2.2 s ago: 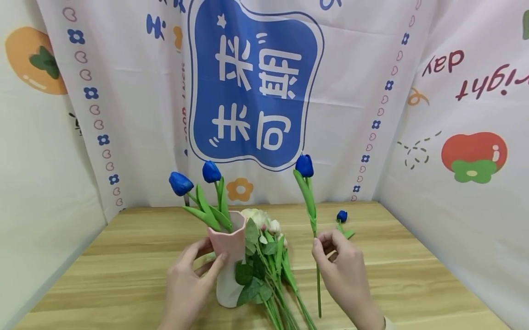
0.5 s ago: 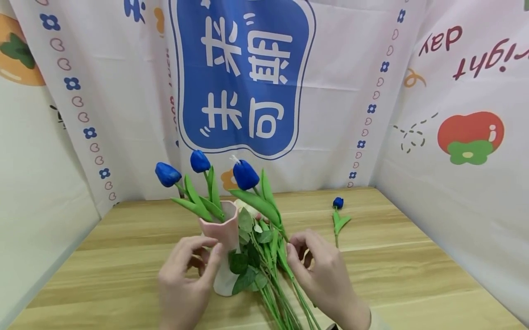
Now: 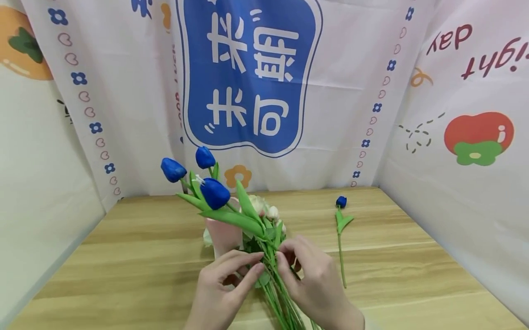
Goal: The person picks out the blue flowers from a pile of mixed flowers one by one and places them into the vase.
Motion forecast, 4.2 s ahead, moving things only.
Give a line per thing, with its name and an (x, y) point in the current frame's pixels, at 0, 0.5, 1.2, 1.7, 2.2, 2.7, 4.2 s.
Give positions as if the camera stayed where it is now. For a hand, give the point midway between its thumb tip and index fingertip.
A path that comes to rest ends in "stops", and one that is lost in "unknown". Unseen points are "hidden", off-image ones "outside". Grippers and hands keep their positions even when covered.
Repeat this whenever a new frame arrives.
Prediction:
blue tulip with white stamens: (255, 228) (238, 241) (221, 232) (200, 224) (167, 206) (142, 182) (142, 163)
left hand: (254, 261) (253, 262) (235, 252) (216, 243) (188, 223) (167, 198) (167, 183)
right hand: (271, 253) (257, 259) (247, 267) (265, 261) (292, 250) (295, 247) (292, 252)

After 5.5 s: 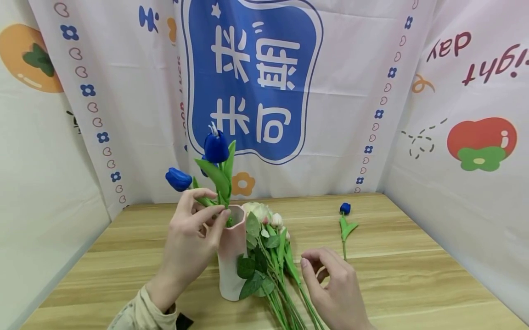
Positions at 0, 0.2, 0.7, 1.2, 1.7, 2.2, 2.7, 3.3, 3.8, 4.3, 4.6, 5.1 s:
blue tulip with white stamens: (224, 190) (223, 191) (220, 196) (231, 213) stops
left hand: (220, 213) (219, 214) (215, 214) (205, 220) (205, 229) (209, 234) stops
right hand: (294, 260) (294, 259) (294, 260) (294, 259) (299, 256) (314, 244) (335, 244) stops

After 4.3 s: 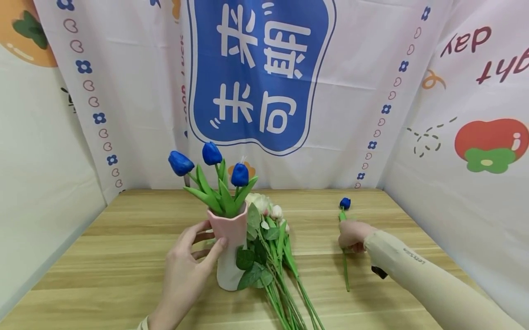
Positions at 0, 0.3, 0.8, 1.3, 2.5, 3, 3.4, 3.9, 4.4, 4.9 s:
blue tulip with green leaves: (342, 231) (343, 230) (343, 231) (342, 229) (320, 233) (314, 228) (309, 227) (286, 241) (266, 256) (258, 261)
left hand: (213, 229) (213, 230) (212, 229) (212, 229) (212, 230) (210, 231) (211, 237) (241, 260) (260, 276) (261, 282)

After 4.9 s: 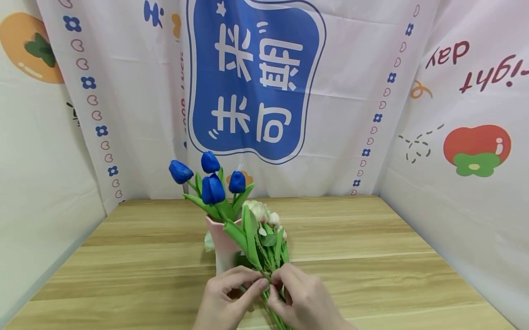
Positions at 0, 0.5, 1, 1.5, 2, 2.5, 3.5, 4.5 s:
blue tulip with green leaves: (251, 252) (251, 256) (250, 256) (239, 245) (197, 214) (161, 188) (121, 175) (131, 182)
left hand: (258, 282) (259, 285) (259, 283) (252, 273) (219, 239) (188, 210) (160, 190) (169, 197)
right hand: (266, 286) (265, 289) (263, 287) (280, 277) (288, 268) (288, 269) (281, 278) (282, 280)

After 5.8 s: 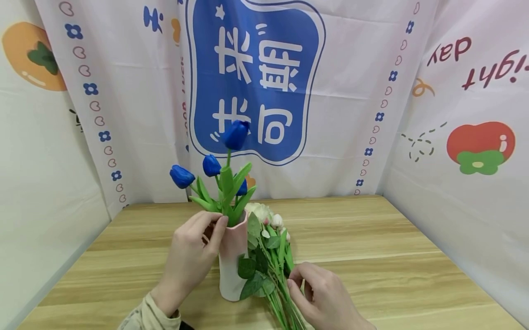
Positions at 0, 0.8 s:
blue tulip with green leaves: (226, 195) (242, 208)

